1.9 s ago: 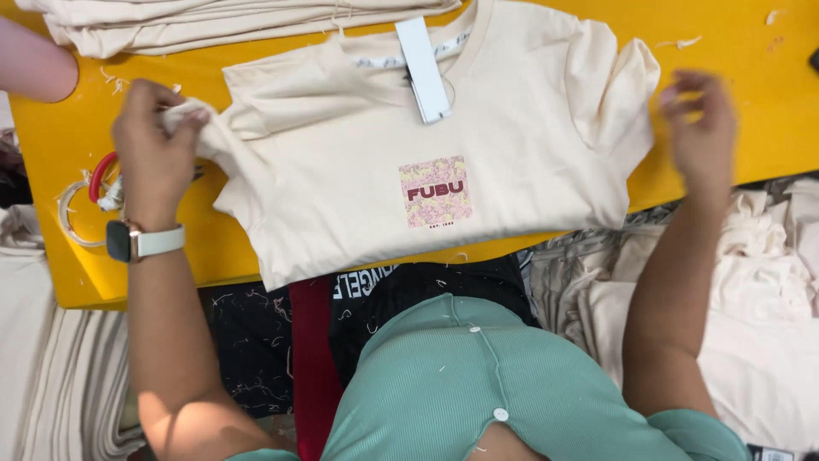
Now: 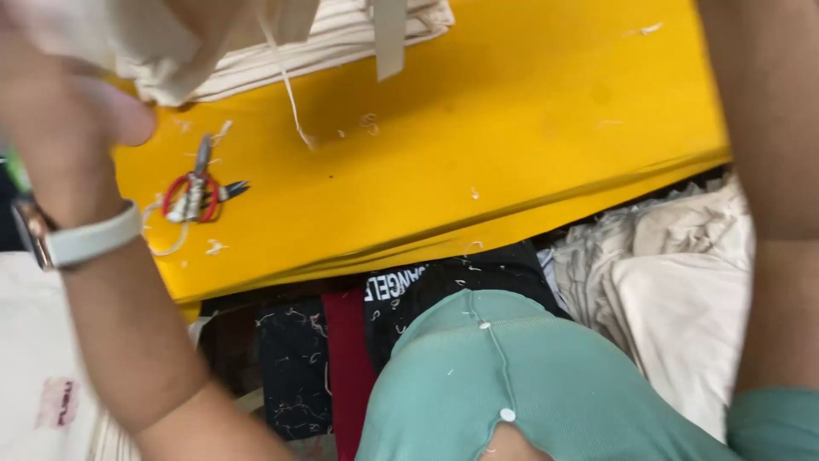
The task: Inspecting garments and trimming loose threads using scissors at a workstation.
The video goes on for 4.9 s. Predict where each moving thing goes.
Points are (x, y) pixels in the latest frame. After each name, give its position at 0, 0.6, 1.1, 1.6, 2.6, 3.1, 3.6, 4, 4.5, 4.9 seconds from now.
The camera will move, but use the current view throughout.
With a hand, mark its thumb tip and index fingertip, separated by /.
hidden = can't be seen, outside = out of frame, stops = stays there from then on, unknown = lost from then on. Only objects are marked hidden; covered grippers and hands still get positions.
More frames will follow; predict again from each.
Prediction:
cream FUBU T-shirt: (218, 28) outside outside outside outside outside outside hidden hidden hidden
cream FUBU T-shirt: (685, 320) (685, 320) (685, 320) (685, 320) outside (503, 110) (460, 123) (424, 150) (402, 112) (388, 113)
right hand: (561, 40)/(566, 25) outside outside (630, 205)/(621, 190) outside unknown

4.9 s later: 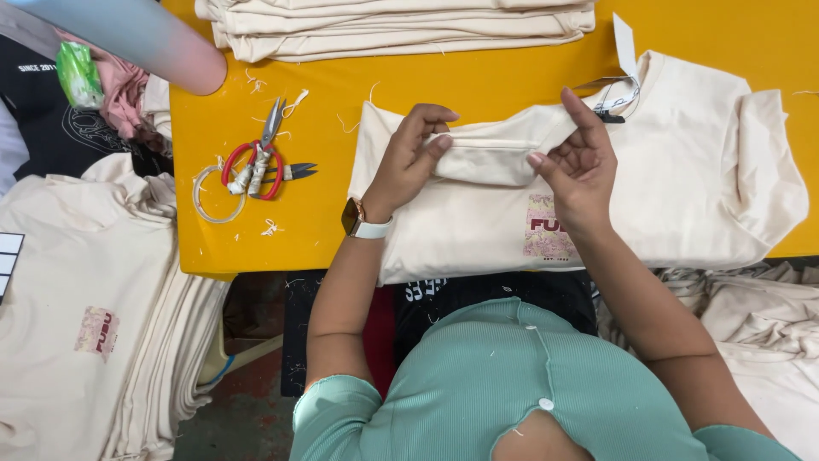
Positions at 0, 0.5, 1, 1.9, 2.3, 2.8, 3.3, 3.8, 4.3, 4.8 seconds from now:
cream FUBU T-shirt: (589, 186) (589, 191) (570, 186) (586, 211) (583, 207) (577, 203) (572, 201) (568, 201) (563, 194) (562, 194)
left hand: (453, 140)/(460, 119) (431, 133)/(443, 116) (402, 83)/(410, 74) (505, 246)/(498, 217) (511, 242)/(491, 221) (486, 235)/(482, 226) (469, 208)/(469, 180) (459, 172)/(469, 157) (450, 173)/(464, 155) (456, 179)/(471, 160)
right hand: (534, 155)/(571, 97) (528, 156)/(572, 96) (651, 79)/(657, 34) (590, 289)/(581, 295) (639, 247)/(664, 235) (632, 235)/(655, 223) (680, 201)/(694, 180) (675, 179)/(675, 178) (674, 184)/(666, 179) (671, 192)/(660, 185)

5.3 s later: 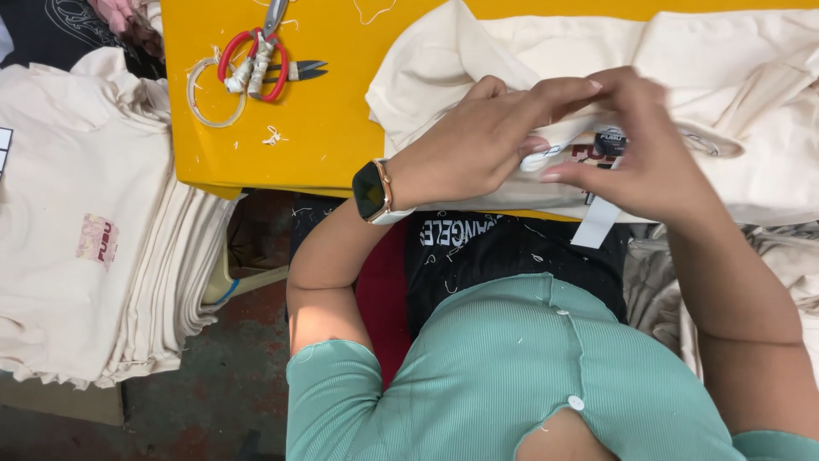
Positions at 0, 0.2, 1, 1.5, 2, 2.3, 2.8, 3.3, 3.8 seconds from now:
cream FUBU T-shirt: (614, 115) (603, 111) (605, 105) (613, 112) (617, 116) (627, 116) (637, 108) (638, 107) (583, 113)
left hand: (540, 142)/(588, 91) (552, 145)/(581, 83) (534, 136)/(552, 88) (475, 85)/(475, 62) (592, 148)/(609, 135) (645, 149)/(655, 144) (654, 131)/(661, 128) (655, 113)/(654, 113) (463, 44)/(469, 44)
right hand: (552, 173)/(587, 78) (522, 169)/(542, 106) (531, 156)/(559, 101) (664, 147)/(700, 110) (690, 132)/(699, 112) (672, 148)/(677, 131) (662, 132)/(668, 129) (646, 145)/(659, 149) (634, 126)/(646, 130)

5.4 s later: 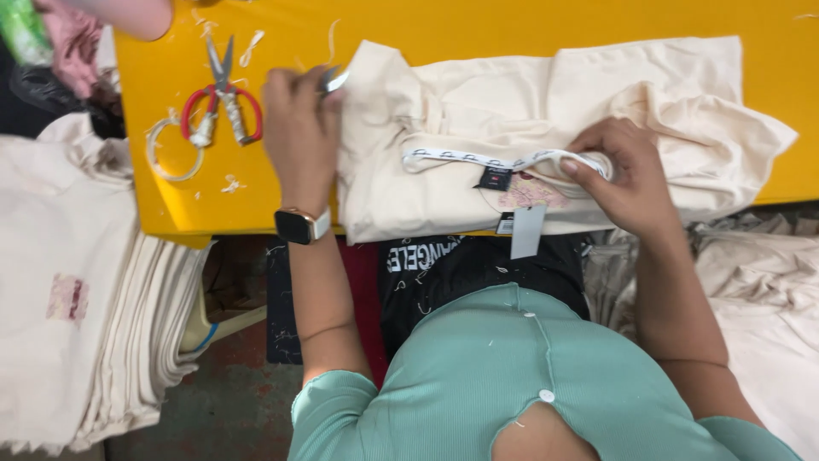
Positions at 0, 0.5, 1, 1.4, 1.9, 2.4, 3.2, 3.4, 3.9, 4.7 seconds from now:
cream FUBU T-shirt: (550, 141) (537, 141) (517, 56) (534, 52) (522, 70) (566, 79) (563, 104) (554, 98) (583, 86) (565, 94)
black thread snips: (333, 82) (269, 133) stops
left hand: (345, 97)/(335, 74) (355, 57)/(353, 35) outside outside outside outside (420, 164)/(430, 133) (418, 149)/(411, 133) (395, 129)/(401, 79) (439, 158)/(459, 120)
right hand: (567, 160)/(575, 155) (614, 194)/(588, 154) outside outside (404, 66)/outside (513, 175)/(499, 142) (539, 147)/(543, 111) (559, 134)/(564, 122) (637, 101)/(611, 88) (697, 87)/(621, 43)

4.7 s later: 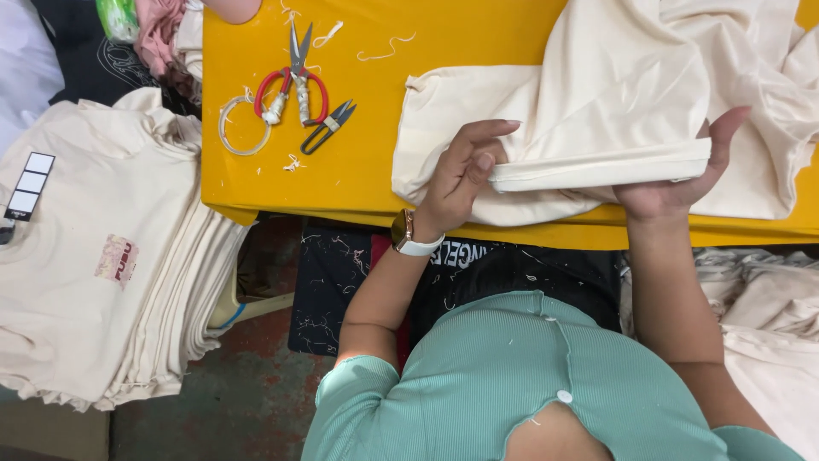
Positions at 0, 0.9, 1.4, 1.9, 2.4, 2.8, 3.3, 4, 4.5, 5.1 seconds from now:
cream FUBU T-shirt: (614, 109) (606, 118) (601, 121) (587, 123) (588, 123) (590, 119) (585, 122) (548, 109) (603, 108) (603, 108)
black thread snips: (329, 127) (329, 127) (329, 127) (329, 127) (329, 127) (329, 127) (329, 127) (237, 110) (294, 140) (477, 141)
thin roll of tape: (244, 124) (244, 124) (244, 124) (244, 124) (244, 124) (244, 124) (244, 124) (242, 120) (321, 95) (522, 114)
left hand: (487, 157)/(510, 124) (475, 151)/(491, 128) (443, 96)/(424, 75) (494, 177)/(499, 161) (490, 167)/(504, 160) (513, 173)/(523, 157) (518, 177)/(497, 128) (236, 127)/(243, 125) (314, 130)/(307, 128) (505, 147)/(499, 138)
right hand: (745, 113)/(672, 67) (755, 119)/(669, 56) (670, 20)/(669, 48) (542, 157)/(550, 151) (567, 123)/(557, 139) (567, 153)/(544, 155) (543, 157)/(545, 122) (568, 139)/(563, 129) (566, 125)/(560, 119) (524, 127)/(533, 116)

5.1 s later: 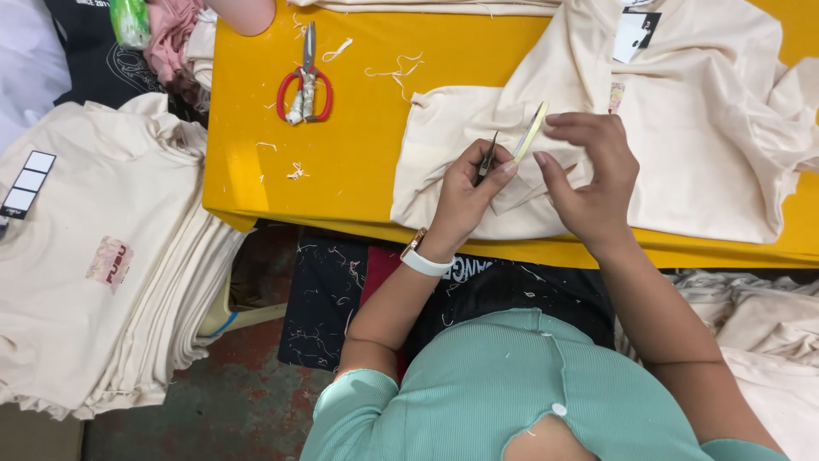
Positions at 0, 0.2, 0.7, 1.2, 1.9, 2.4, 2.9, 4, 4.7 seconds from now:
black thread snips: (488, 159) (491, 161) (496, 172) (485, 168) (496, 176) (501, 175) (489, 180) (494, 185) (505, 180)
thin roll of tape: (530, 134) (533, 140) (529, 168) (535, 164) (542, 174) (540, 175) (545, 166) (539, 177) (526, 146)
left hand: (514, 165)/(508, 157) (516, 166)/(512, 158) (517, 183)/(508, 175) (508, 177)/(505, 167) (518, 189)/(520, 178) (524, 187)/(523, 178) (514, 190)/(516, 178) (520, 194)/(522, 186) (526, 179)/(523, 167)
right hand: (535, 146)/(545, 137) (553, 136)/(567, 117) (526, 174)/(527, 162) (551, 170)/(547, 154) (554, 166)/(559, 155) (547, 167)/(549, 166) (546, 169)/(553, 144) (582, 161)/(580, 167) (545, 158)/(552, 149)

